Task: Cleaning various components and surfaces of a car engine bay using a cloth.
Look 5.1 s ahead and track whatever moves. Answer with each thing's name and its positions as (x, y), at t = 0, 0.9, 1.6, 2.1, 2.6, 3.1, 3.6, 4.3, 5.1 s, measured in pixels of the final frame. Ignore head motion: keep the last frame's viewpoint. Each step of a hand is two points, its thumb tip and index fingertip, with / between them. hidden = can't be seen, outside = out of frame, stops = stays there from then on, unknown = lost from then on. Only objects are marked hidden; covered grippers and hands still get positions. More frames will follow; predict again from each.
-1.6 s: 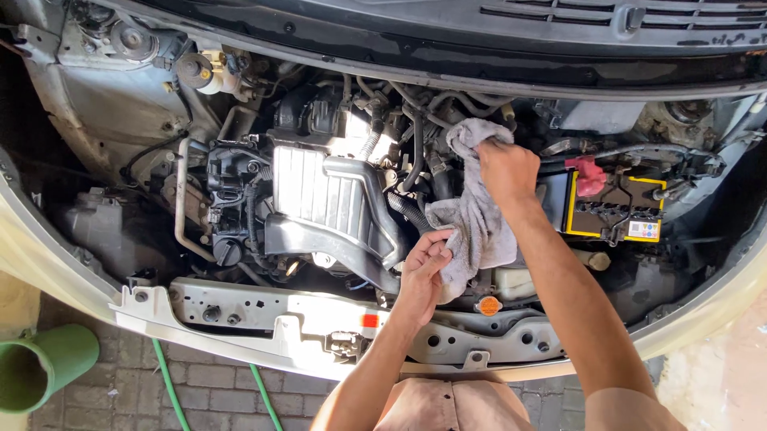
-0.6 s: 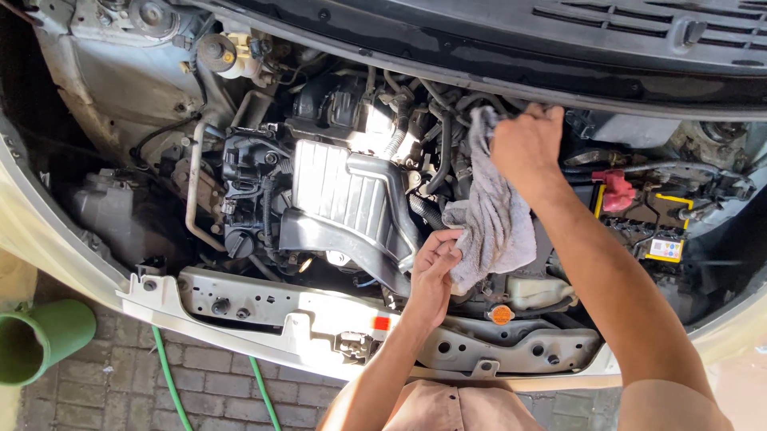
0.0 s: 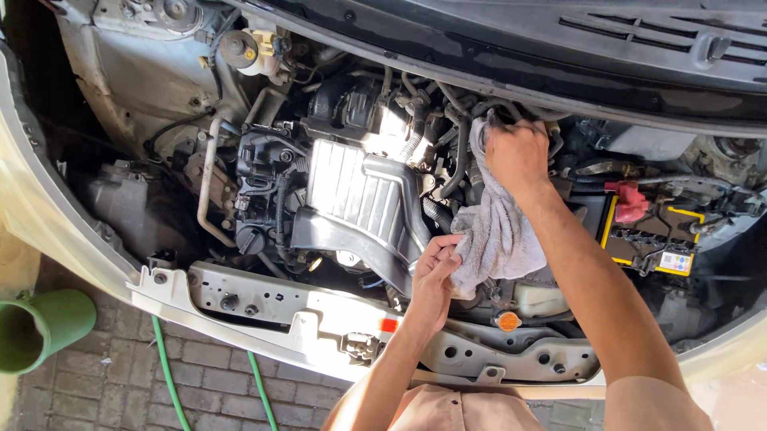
grey cleaning cloth: (495, 224) (528, 231) (564, 232) (534, 228) (538, 233) (564, 257) (546, 339) outside (528, 418)
left hand: (458, 256)/(463, 239) (474, 265)/(484, 250) (511, 272)/(516, 254) (510, 260)/(515, 246) (512, 261)/(519, 249) (490, 262)/(497, 258) (500, 307)/(499, 305) outside (490, 401)/(490, 369)
right hand: (489, 136)/(495, 142) (598, 175)/(597, 164) (619, 171)/(634, 153) (561, 161)/(557, 149) (569, 166)/(564, 151) (632, 241)/(628, 239) (622, 341)/(611, 311) outside/(607, 393) (568, 409)/(540, 388)

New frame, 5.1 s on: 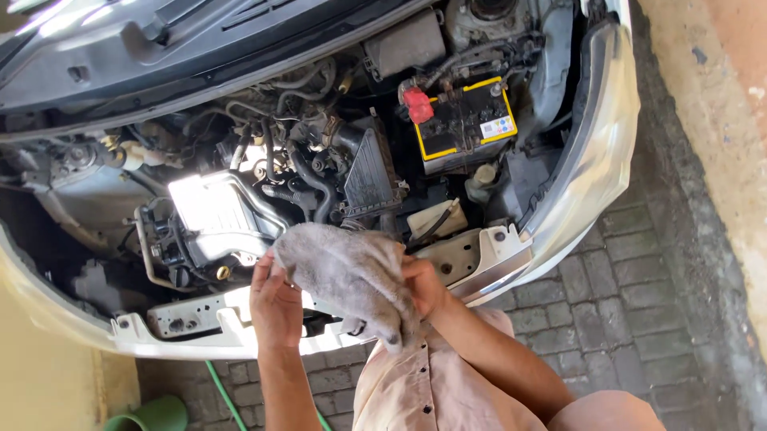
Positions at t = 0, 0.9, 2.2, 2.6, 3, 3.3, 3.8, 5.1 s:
grey cleaning cloth: (350, 275) (416, 226) (417, 130) (415, 106) (364, 114) (363, 114) (329, 139) (331, 136)
left hand: (279, 271)/(273, 250) (381, 245)/(396, 236) (400, 155)/(385, 144) (369, 162)/(355, 149) (316, 185)/(306, 173) (327, 178)/(314, 169) (325, 183)/(307, 176) (325, 185)/(307, 179)
right hand: (398, 255)/(369, 251) (408, 232)/(404, 218) (440, 129)/(428, 118) (435, 84)/(410, 83) (349, 62)/(357, 57) (349, 85)/(343, 81) (299, 119)/(298, 114) (292, 122)/(289, 120)

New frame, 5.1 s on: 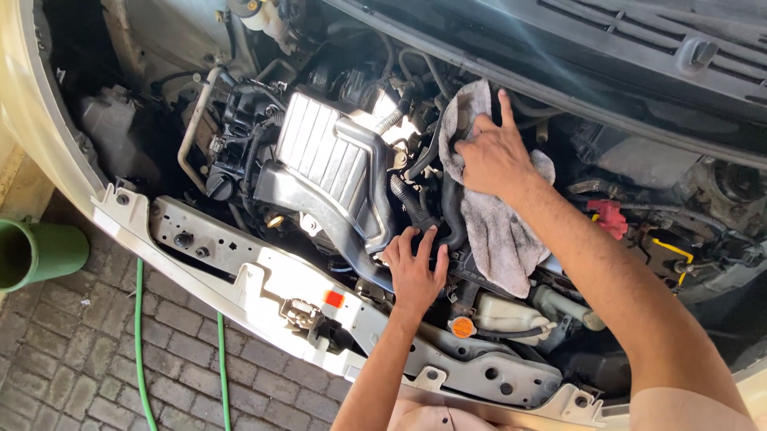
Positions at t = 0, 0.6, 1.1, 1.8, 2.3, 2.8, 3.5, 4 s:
grey cleaning cloth: (491, 210) (492, 208) (495, 206) (496, 215) (568, 205) (538, 203) (536, 208) (546, 200)
right hand: (468, 162)/(464, 155) (464, 150)/(464, 152) (476, 144)/(473, 143) (489, 159)/(490, 160) (628, 168)/(609, 158) (591, 131)/(582, 120) (535, 156)/(534, 138) (580, 166)/(573, 142)

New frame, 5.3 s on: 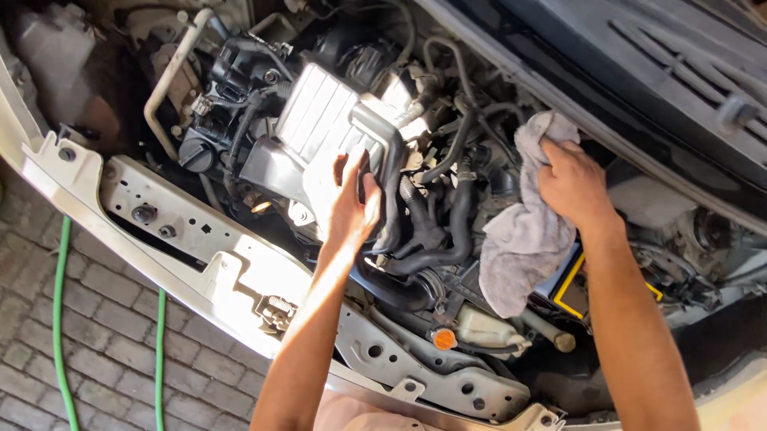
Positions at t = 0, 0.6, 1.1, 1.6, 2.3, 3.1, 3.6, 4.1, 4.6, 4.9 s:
grey cleaning cloth: (530, 221) (536, 222) (541, 224) (540, 224) (542, 222) (545, 228) (547, 235) (546, 230) (579, 227) (617, 266)
left hand: (365, 176)/(358, 151) (386, 182)/(371, 149) (387, 183)/(373, 150) (386, 184)/(374, 151) (388, 183)/(375, 151) (388, 179)/(375, 148) (389, 180)/(376, 150) (388, 180)/(376, 148) (387, 181)/(376, 150) (383, 185)/(374, 157)
right hand: (549, 165)/(544, 141) (524, 140)/(527, 137) (523, 140)/(529, 153) (525, 148)/(531, 148) (532, 147)/(537, 144) (543, 149)/(544, 146) (524, 131)/(531, 145) (542, 140)/(546, 149) (684, 199)/(660, 199) (761, 283)/(730, 246)

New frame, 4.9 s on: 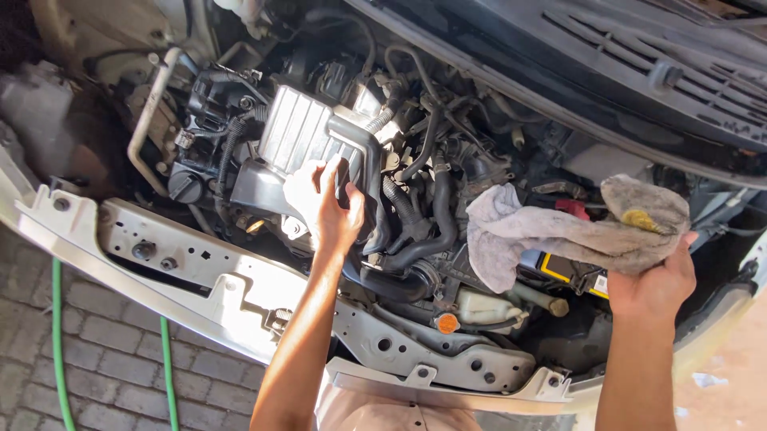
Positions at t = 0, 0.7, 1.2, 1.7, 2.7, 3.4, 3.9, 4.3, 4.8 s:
grey cleaning cloth: (575, 233) (563, 360) (518, 376) (470, 374) (408, 292) (405, 276) (399, 281) (396, 280) (381, 296)
left hand: (354, 188)/(342, 162) (493, 299)/(507, 292) (502, 374)/(503, 350) (452, 396)/(460, 362) (408, 276)/(407, 262) (402, 245)/(407, 255) (401, 250)/(403, 255) (396, 252)/(400, 253) (384, 276)/(382, 278)
right hand: (692, 230)/(664, 201) (682, 410)/(649, 349) (631, 414)/(602, 376) (513, 387)/(531, 349) (421, 260)/(419, 251) (405, 205)/(414, 200) (400, 209)/(396, 198) (398, 204)/(397, 195) (387, 234)/(392, 234)

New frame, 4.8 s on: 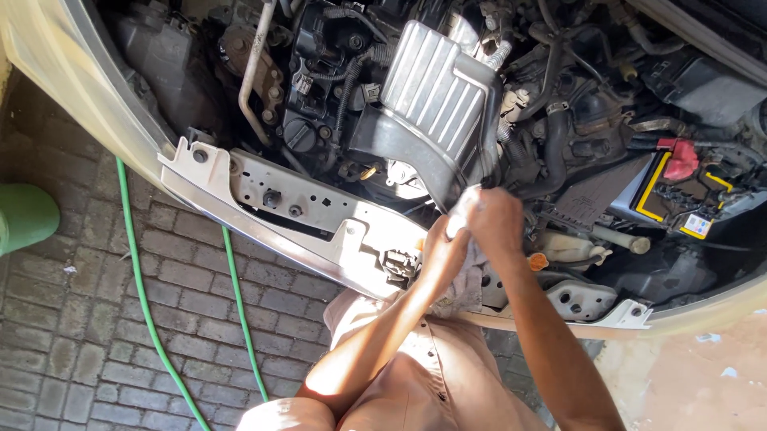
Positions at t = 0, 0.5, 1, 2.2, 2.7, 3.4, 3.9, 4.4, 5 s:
grey cleaning cloth: (465, 251) (481, 223) (481, 172) (479, 165) (467, 170) (457, 184) (451, 148) (456, 179) (443, 150)
left hand: (467, 232)/(464, 234) (479, 221)/(474, 205) (489, 194)/(473, 171) (488, 190)/(476, 170) (479, 206)/(468, 179) (472, 219)/(461, 188) (466, 178)/(459, 169) (469, 208)/(459, 183) (460, 176)/(460, 173)
right hand: (471, 191)/(474, 191) (498, 146)/(503, 134) (457, 78)/(455, 74) (475, 95)/(466, 82) (461, 101)/(464, 93) (442, 125)/(440, 123) (437, 59)/(437, 53) (429, 98)/(432, 100) (419, 70)/(424, 70)

